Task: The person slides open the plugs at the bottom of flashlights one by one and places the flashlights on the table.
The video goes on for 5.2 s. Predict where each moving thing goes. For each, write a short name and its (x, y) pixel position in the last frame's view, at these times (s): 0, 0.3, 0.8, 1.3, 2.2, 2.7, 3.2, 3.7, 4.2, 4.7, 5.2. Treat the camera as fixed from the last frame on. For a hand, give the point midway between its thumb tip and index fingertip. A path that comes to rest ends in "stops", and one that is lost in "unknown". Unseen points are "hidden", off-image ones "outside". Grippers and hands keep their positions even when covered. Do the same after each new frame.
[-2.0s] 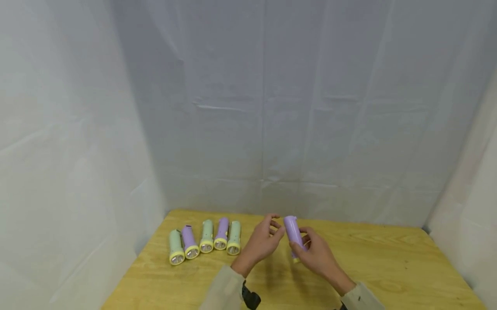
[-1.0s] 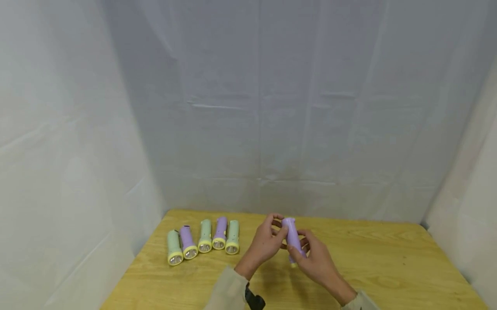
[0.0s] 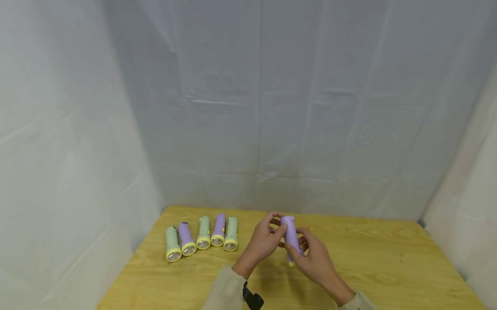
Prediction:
purple flashlight: (291, 238) (292, 238) (292, 237) (293, 237) (295, 238) (296, 237) (296, 239) (298, 239) (300, 237) (302, 241) (309, 249)
left hand: (279, 218) (279, 219) (280, 217) (282, 216) (283, 218) (285, 216) (286, 218) (288, 217) (289, 216) (289, 221) (296, 231)
right hand: (282, 235) (282, 235) (283, 235) (283, 234) (285, 235) (286, 234) (286, 236) (288, 235) (291, 232) (291, 236) (298, 245)

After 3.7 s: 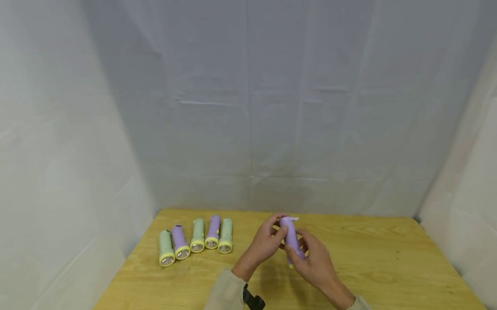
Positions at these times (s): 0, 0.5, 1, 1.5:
purple flashlight: (292, 239) (294, 237) (297, 242) (304, 249)
left hand: (282, 218) (283, 216) (283, 221) (290, 231)
right hand: (282, 235) (285, 233) (286, 237) (293, 246)

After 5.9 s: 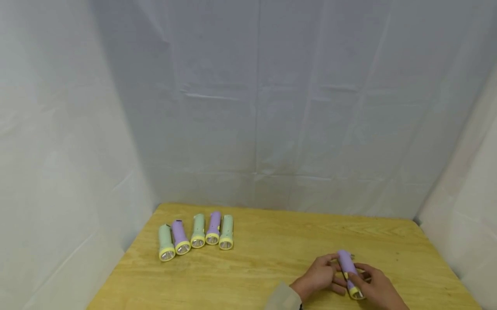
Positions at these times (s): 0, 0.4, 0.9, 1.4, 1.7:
left hand: (330, 261) (334, 261) (336, 261) (323, 255) (309, 248)
right hand: (340, 264) (344, 264) (345, 264) (348, 255) (340, 243)

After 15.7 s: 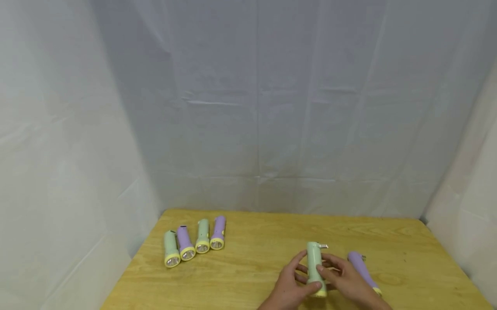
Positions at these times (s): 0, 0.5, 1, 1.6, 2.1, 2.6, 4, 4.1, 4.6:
green flashlight: (315, 269) (324, 271) (327, 272) (331, 275) stops
left hand: (305, 262) (314, 263) (317, 263) (323, 264) (325, 262) (324, 262) (322, 265) stops
right hand: (309, 257) (317, 259) (319, 260) (323, 261) (323, 261) (323, 260) (325, 262) stops

